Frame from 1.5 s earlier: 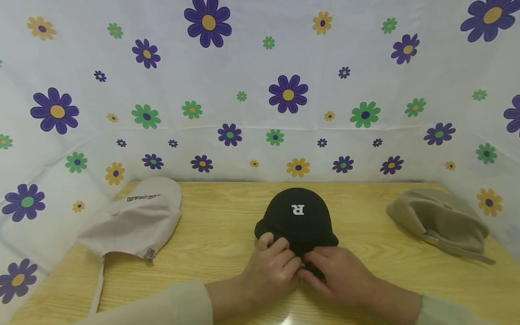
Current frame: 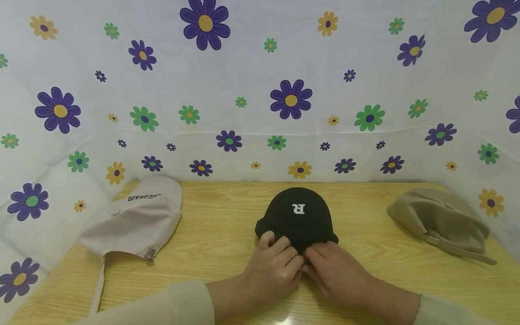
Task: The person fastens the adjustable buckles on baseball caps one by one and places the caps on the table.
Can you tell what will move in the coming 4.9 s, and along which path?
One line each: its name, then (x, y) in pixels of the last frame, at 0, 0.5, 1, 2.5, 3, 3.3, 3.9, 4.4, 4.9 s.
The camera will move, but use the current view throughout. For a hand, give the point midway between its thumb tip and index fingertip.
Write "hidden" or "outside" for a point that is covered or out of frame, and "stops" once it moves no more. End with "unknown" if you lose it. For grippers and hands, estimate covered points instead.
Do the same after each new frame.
black baseball cap with white R: (297, 219) (299, 221) (300, 222) (303, 221) (311, 220) (314, 220) (323, 219) (336, 220) (346, 221)
left hand: (290, 255) (289, 259) (278, 259) (215, 243) (196, 239) (184, 235) (162, 235) (143, 229) (124, 219)
right hand: (293, 258) (297, 259) (301, 258) (311, 252) (322, 251) (327, 250) (343, 247) (358, 245) (371, 249)

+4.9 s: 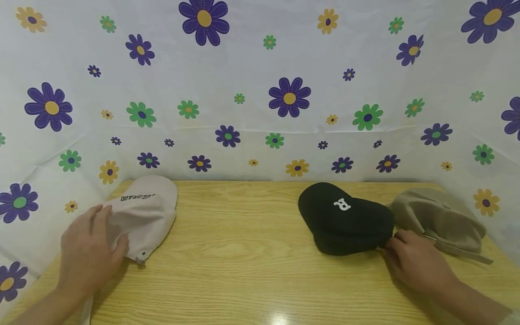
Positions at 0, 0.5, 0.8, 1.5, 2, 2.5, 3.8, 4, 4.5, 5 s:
black baseball cap with white R: (344, 218) (351, 219) (349, 219) (347, 219) (347, 217) (348, 213) (348, 206) stops
pale pink COLORADO baseball cap: (135, 218) (136, 222) (138, 222) (145, 221) (155, 224) (170, 226) (212, 222) (216, 222) (228, 222) (248, 221)
left hand: (119, 218) (112, 226) (116, 229) (124, 228) (132, 230) (148, 237) (196, 238) (203, 237) (217, 237) (235, 237)
right hand: (369, 246) (372, 250) (367, 248) (356, 248) (350, 243) (348, 232) (337, 244) (332, 245) (321, 247) (312, 251)

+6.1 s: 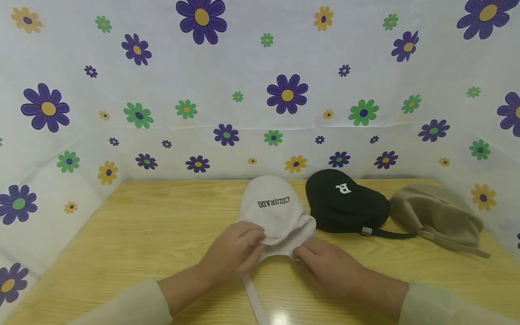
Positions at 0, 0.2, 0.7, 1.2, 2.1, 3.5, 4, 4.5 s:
left hand: (256, 238) (250, 240) (253, 268) (254, 304) (260, 285) (263, 275) (266, 272) (268, 272)

